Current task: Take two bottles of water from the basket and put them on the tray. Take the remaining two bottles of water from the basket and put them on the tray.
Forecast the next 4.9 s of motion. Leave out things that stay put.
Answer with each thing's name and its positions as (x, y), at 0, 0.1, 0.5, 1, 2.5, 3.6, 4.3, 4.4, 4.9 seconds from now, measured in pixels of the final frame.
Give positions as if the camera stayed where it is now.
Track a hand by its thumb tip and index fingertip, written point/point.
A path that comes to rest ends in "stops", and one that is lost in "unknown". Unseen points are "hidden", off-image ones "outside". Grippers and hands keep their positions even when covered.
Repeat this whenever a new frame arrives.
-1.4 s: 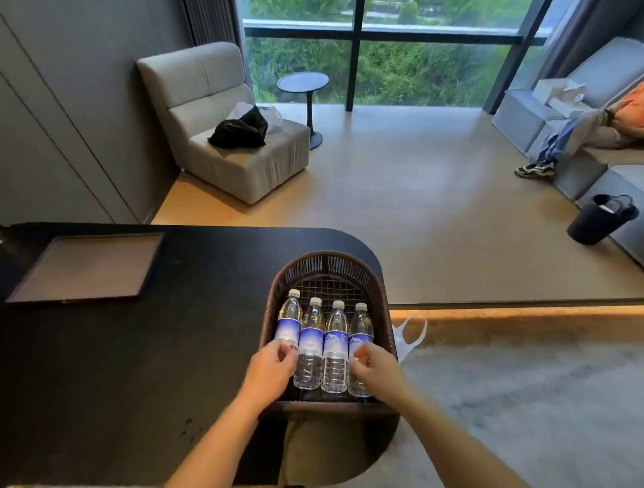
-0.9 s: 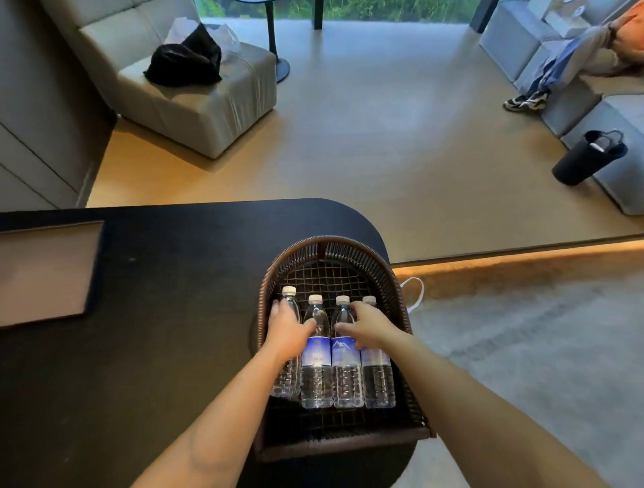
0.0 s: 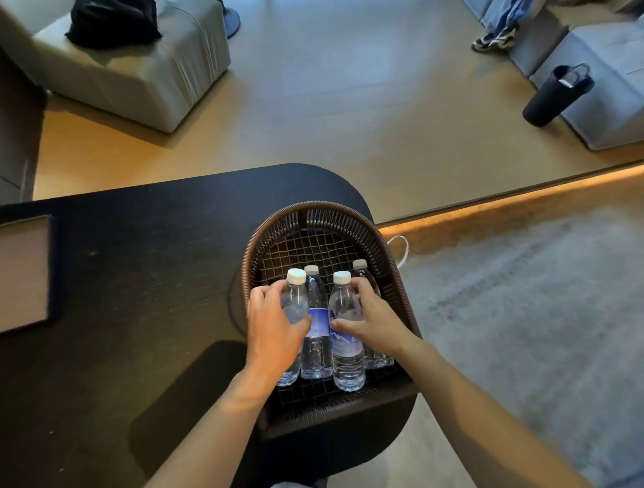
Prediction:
clear water bottle with blue label: (292, 324) (292, 332) (280, 365) (104, 486) outside outside outside stops
clear water bottle with blue label: (345, 330) (345, 334) (349, 359) (204, 444) outside outside outside stops
left hand: (307, 318)/(291, 285) (310, 328)/(289, 291) (302, 372)/(274, 323) (139, 484)/(76, 420) outside outside outside outside (183, 451)/(181, 430)
right hand: (333, 326)/(341, 290) (334, 333)/(344, 289) (332, 366)/(353, 318) (188, 451)/(198, 401) outside outside (6, 396)/(49, 361) (55, 416)/(94, 380) (264, 441)/(281, 422)

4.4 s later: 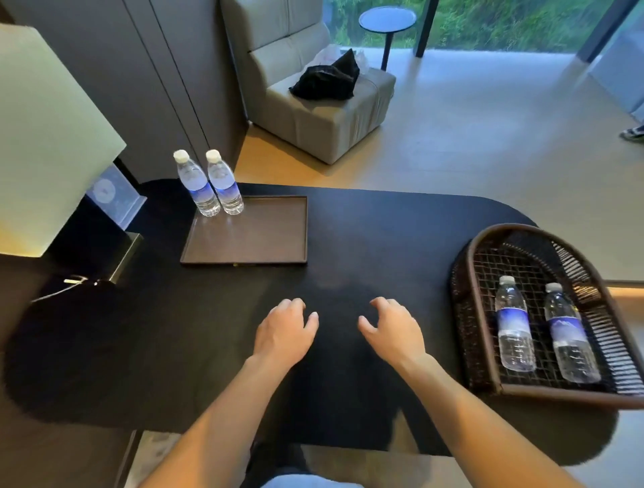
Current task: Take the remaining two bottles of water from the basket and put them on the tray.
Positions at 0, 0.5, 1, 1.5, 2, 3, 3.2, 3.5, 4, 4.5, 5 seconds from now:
clear water bottle with blue label: (513, 324) (513, 324) (513, 324) (500, 328) (504, 327) (537, 307) (536, 309) (464, 339) (277, 293) (184, 239) (190, 220)
clear water bottle with blue label: (569, 334) (569, 334) (569, 334) (566, 331) (537, 334) (607, 338) (617, 340) (560, 360) (331, 292) (224, 230) (221, 212)
left hand: (314, 310)/(303, 307) (464, 364)/(450, 352) (541, 326)/(521, 321) (527, 303)/(493, 289) (526, 302)/(502, 288) (569, 310)/(549, 271) (570, 322)/(556, 272) (509, 360)/(483, 301) (294, 301)/(269, 261) (190, 240)/(171, 215) (194, 219)/(179, 202)
right hand: (361, 314)/(372, 303) (532, 378)/(539, 372) (600, 351)/(608, 354) (568, 318)/(578, 316) (529, 307)/(546, 309) (606, 338)/(636, 310) (612, 345)/outside (559, 379)/(583, 328) (315, 307)/(330, 263) (210, 237)/(220, 203) (206, 216)/(221, 190)

